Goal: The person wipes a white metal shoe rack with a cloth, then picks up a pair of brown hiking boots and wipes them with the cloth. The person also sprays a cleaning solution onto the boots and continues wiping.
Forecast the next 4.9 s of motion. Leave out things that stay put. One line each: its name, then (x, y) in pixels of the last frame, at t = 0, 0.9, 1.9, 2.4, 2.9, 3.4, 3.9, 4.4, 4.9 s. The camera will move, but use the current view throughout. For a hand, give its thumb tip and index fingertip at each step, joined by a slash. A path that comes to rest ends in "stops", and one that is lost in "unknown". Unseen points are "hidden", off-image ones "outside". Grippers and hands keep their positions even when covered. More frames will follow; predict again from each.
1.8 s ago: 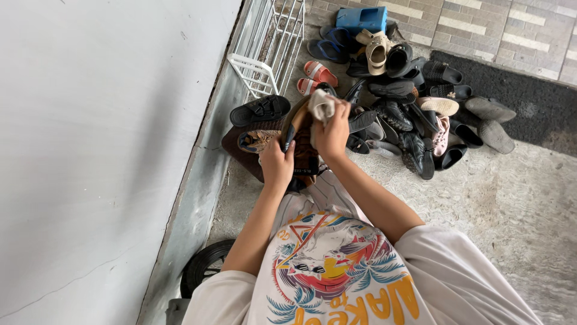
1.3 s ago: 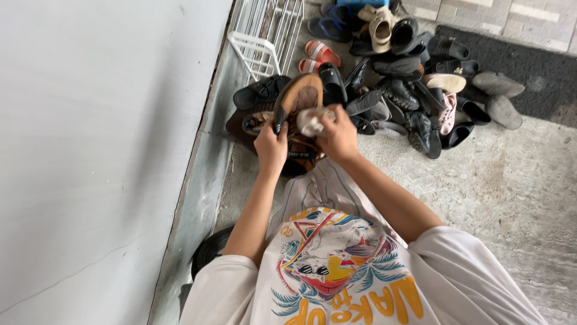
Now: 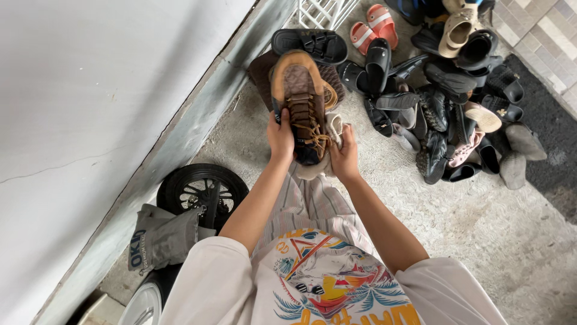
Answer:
brown hiking boot: (300, 108) (248, 104) (273, 130) stops
brown hiking boot: (329, 94) (329, 94) (300, 35) (300, 17) (249, 10) (260, 11) outside (259, 83) (346, 180)
white cloth: (334, 131) (290, 134) (328, 129) (334, 115) (298, 100) (294, 100) (296, 101) (305, 121) (305, 121)
green spray bottle: (286, 111) (286, 111) (347, 109) (357, 102) (317, 90) (314, 76) (316, 83) (323, 139) (343, 171)
left hand: (284, 110)/(286, 109) (237, 106)/(235, 112) (292, 88)/(285, 73) (287, 70)/(281, 60) (242, 80)/(232, 81) (261, 87)/(251, 84) (253, 86)/(244, 79) (281, 118)/(267, 116) (314, 137)/(300, 120)
right hand: (329, 139)/(330, 128) (297, 144)/(285, 130) (330, 127)/(337, 112) (334, 116)/(345, 101) (304, 99)/(306, 94) (302, 88)/(318, 80) (299, 82)/(320, 63) (329, 109)/(342, 86) (337, 158)/(370, 121)

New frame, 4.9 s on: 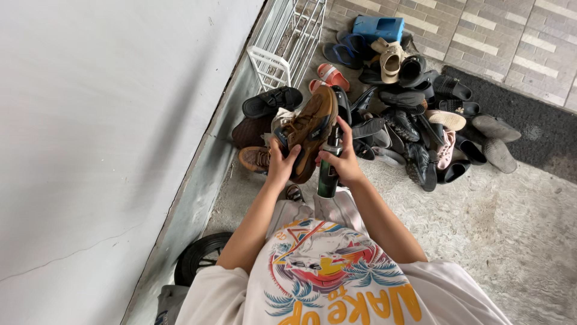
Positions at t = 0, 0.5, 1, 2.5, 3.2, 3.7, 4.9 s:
brown hiking boot: (309, 129) (335, 135) (341, 130) (330, 120) (342, 121) (348, 115) (335, 108)
green spray bottle: (330, 165) (359, 166) (379, 163) (366, 176) (371, 170) (373, 166) (366, 174)
left hand: (299, 145)/(284, 136) (325, 154)/(317, 138) (324, 153)/(316, 135) (323, 142)/(317, 127) (331, 151)/(329, 141) (332, 148)/(335, 139) (323, 136)/(315, 128)
right hand: (321, 153)/(338, 117) (357, 146)/(372, 116) (373, 142)/(382, 119) (352, 163)/(359, 136) (356, 151)/(367, 128) (360, 148)/(370, 124) (353, 151)/(363, 134)

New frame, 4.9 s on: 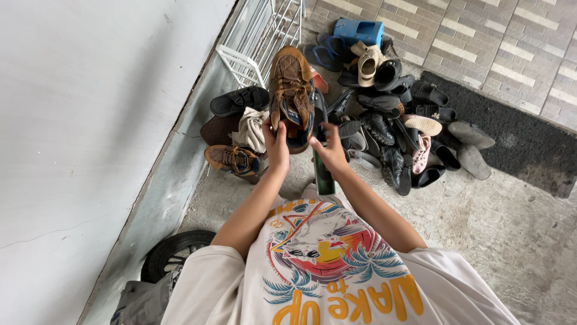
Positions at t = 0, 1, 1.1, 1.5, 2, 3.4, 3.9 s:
brown hiking boot: (292, 97) (317, 140) (312, 147) (297, 134) (292, 132) (277, 135) (232, 163)
green spray bottle: (323, 165) (365, 171) (366, 174) (369, 155) (342, 153) (313, 166) (281, 142)
left hand: (280, 125)/(275, 118) (309, 141)/(330, 97) (305, 144)/(313, 111) (292, 134)/(276, 119) (286, 130)/(265, 132) (268, 136)/(259, 151) (223, 167)/(219, 184)
right hand: (308, 140)/(322, 125) (344, 169)/(336, 145) (345, 173)/(335, 149) (354, 139)/(365, 128) (335, 128)/(340, 113) (308, 132)/(313, 128) (272, 141)/(277, 128)

